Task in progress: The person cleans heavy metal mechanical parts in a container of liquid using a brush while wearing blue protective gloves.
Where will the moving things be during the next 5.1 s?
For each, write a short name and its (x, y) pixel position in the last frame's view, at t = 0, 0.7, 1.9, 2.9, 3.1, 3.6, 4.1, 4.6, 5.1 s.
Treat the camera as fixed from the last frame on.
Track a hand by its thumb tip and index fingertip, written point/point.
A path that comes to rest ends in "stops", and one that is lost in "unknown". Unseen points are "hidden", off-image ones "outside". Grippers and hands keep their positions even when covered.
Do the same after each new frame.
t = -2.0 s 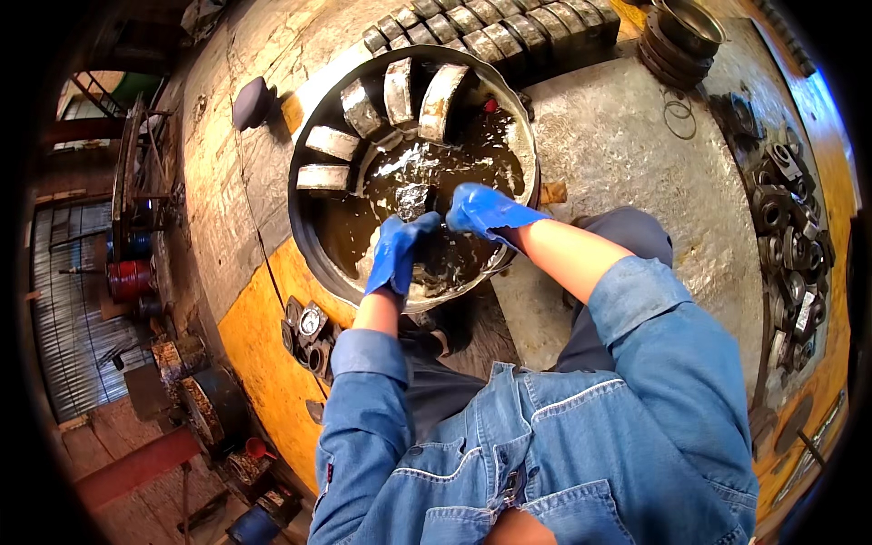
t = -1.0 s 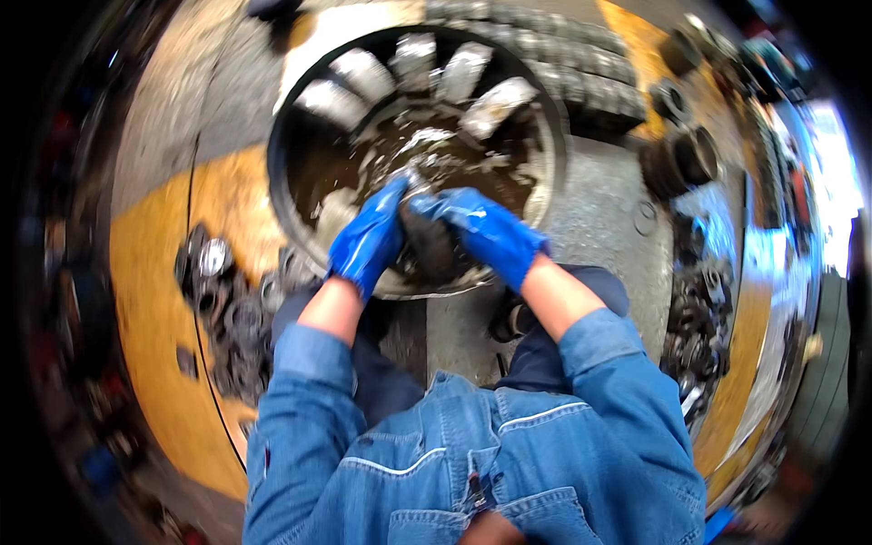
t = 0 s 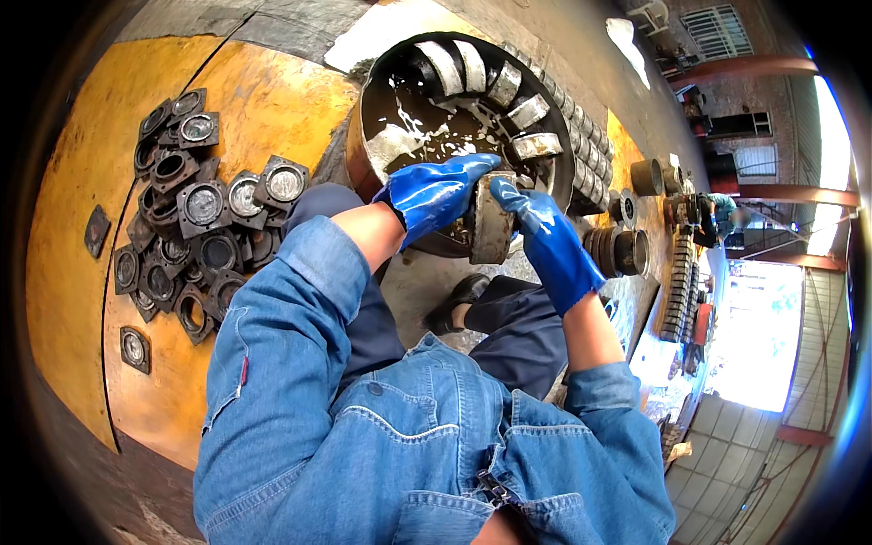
square metal bearing housing: (492, 218) (486, 218) (468, 193) (463, 193) (463, 192) (486, 221) stops
left hand: (484, 177)/(495, 164) (485, 162)/(498, 171) (462, 142)/(471, 162) (462, 143)/(467, 161) (463, 143)/(472, 158) (490, 165)/(505, 171) stops
right hand: (508, 210)/(508, 201) (500, 205)/(514, 197) (482, 182)/(484, 177) (480, 182)/(483, 182) (478, 179)/(482, 181) (494, 182)/(500, 202) (506, 189)/(513, 198) (512, 206)/(507, 201) (506, 198)/(507, 209)

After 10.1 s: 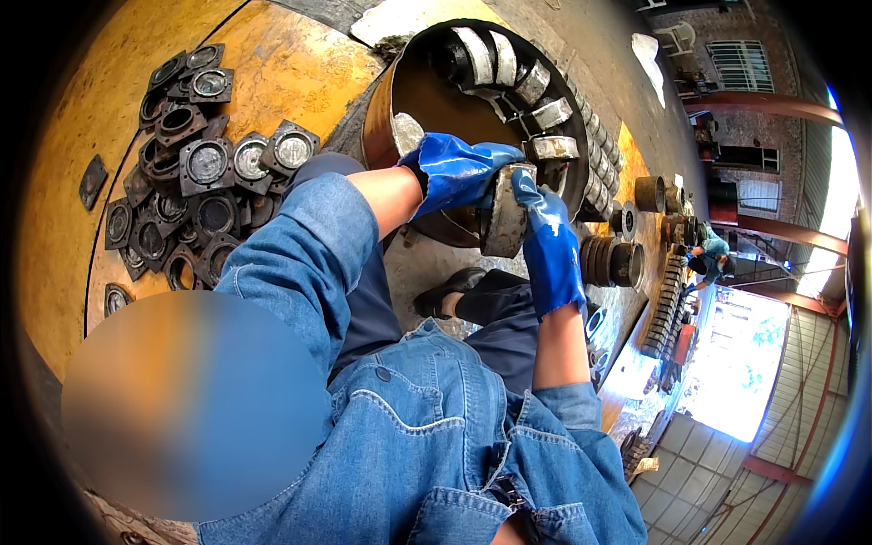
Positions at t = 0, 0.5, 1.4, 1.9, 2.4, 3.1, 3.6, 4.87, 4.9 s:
square metal bearing housing: (507, 213) (506, 214) (485, 174) (493, 167) (649, 299) hidden hidden hidden hidden
square metal bearing housing: (553, 149) (553, 149) (553, 149) (553, 149) (553, 149) (553, 149) (553, 149) (488, 157) (488, 156)
left hand: (520, 158)/(529, 175) (521, 168)/(531, 180) (467, 125)/(478, 147) (456, 94)/(425, 94) (667, 285)/(648, 291) (528, 172)/(522, 166) (449, 140)/(444, 140) (472, 110)/(456, 111) (471, 110)/(456, 111)
right hand: (533, 183)/(526, 200) (532, 184)/(528, 198) (501, 196)/(499, 195) (589, 230)/(566, 222) (644, 310)/(641, 306) (626, 327)/(627, 321) (548, 206)/(545, 201) (490, 135)/(507, 140) (487, 135)/(502, 139)

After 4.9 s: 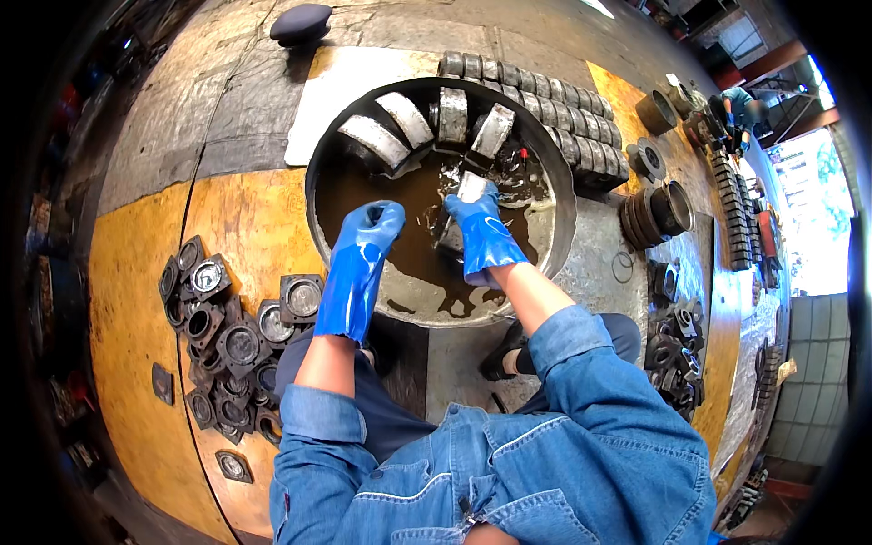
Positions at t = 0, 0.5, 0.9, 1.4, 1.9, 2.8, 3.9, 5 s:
square metal bearing housing: (466, 210) (434, 221) (437, 219) (433, 209) (433, 209) (420, 210) (392, 216) (382, 222)
thin metal hook tool: hidden hidden hidden (512, 275) (486, 249) (459, 225) (438, 239) (426, 250)
left hand: (401, 206)/(396, 207) (401, 207)/(401, 215) (435, 240)/(432, 250) (462, 253)/(447, 264) (428, 213)/(443, 229) (433, 236)/(398, 200) (390, 240)/(360, 224) (391, 239)/(360, 226)
right hand: (449, 196)/(469, 185) (418, 218)/(439, 198) (507, 310)/(516, 287) (551, 277)/(552, 273) (521, 259)/(522, 237) (469, 238)/(467, 242) (455, 266)/(454, 262) (456, 267)/(453, 263)

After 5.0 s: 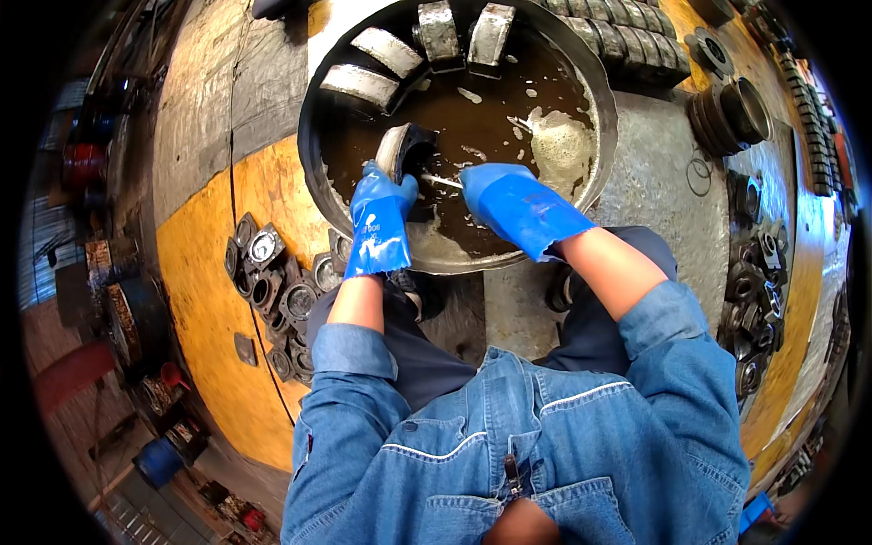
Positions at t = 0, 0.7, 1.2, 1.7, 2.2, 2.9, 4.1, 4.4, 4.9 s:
thin metal hook tool: (444, 181) (462, 187) (452, 186) (523, 227) (556, 237) (556, 237) hidden hidden hidden
brush with red-tipped handle: hidden hidden hidden hidden hidden hidden (454, 115) (436, 125) (505, 134)
left hand: (413, 173)/(381, 166) (411, 174)/(380, 165) (416, 155)/(385, 163) (399, 143)/(399, 155) (391, 152)/(397, 158) (394, 158)/(389, 163) (375, 158)/(380, 162) (374, 172)/(374, 162) (383, 153)/(383, 162)
right hand: (487, 193)/(486, 188) (492, 207)/(490, 200) (493, 205)/(491, 203) (555, 219)/(554, 210) (555, 195)/(555, 167) (537, 67)/(541, 63) (438, 106)/(444, 117) (422, 127)/(419, 125) (513, 114)/(503, 126)

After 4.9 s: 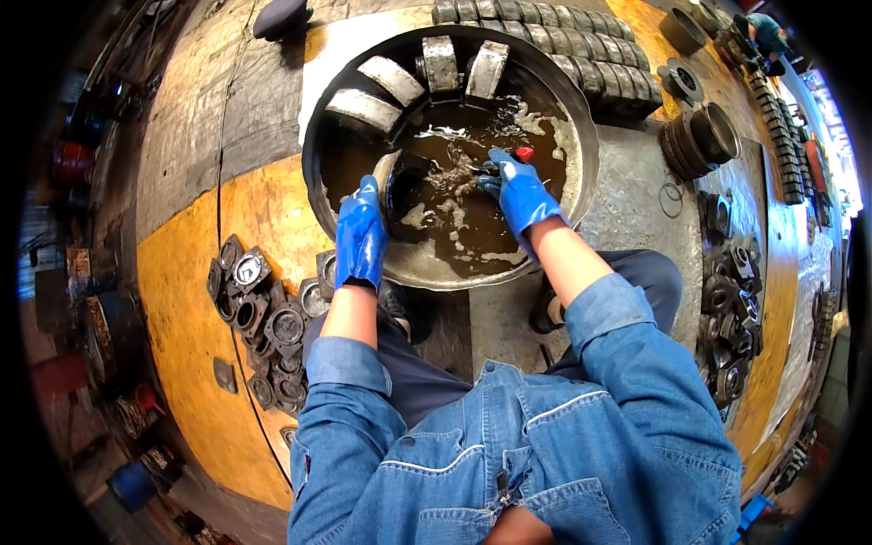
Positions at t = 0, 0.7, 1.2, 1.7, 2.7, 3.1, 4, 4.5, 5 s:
square metal bearing housing: (399, 187) (398, 190) (402, 187) (396, 193) (402, 193) (398, 190) (396, 192) (368, 205) (379, 198)
brush with red-tipped handle: (490, 166) (449, 151) (493, 162) (428, 184) (443, 218) (464, 158) (438, 186) (395, 186) (397, 218)
left hand: (381, 182)/(379, 191) (374, 194)/(372, 183) (374, 184)/(375, 196) (373, 201)/(374, 181) (372, 195)/(377, 186) (383, 183)/(390, 184) (376, 188)/(379, 186) (341, 189)/(355, 193) (355, 183)/(371, 187)
right hand: (498, 148)/(488, 160) (445, 136)/(438, 142) (495, 143)/(490, 156) (442, 164)/(423, 179) (439, 214)/(440, 218) (455, 153)/(451, 156) (451, 177)/(441, 172) (414, 181)/(404, 173) (408, 226)/(410, 218)

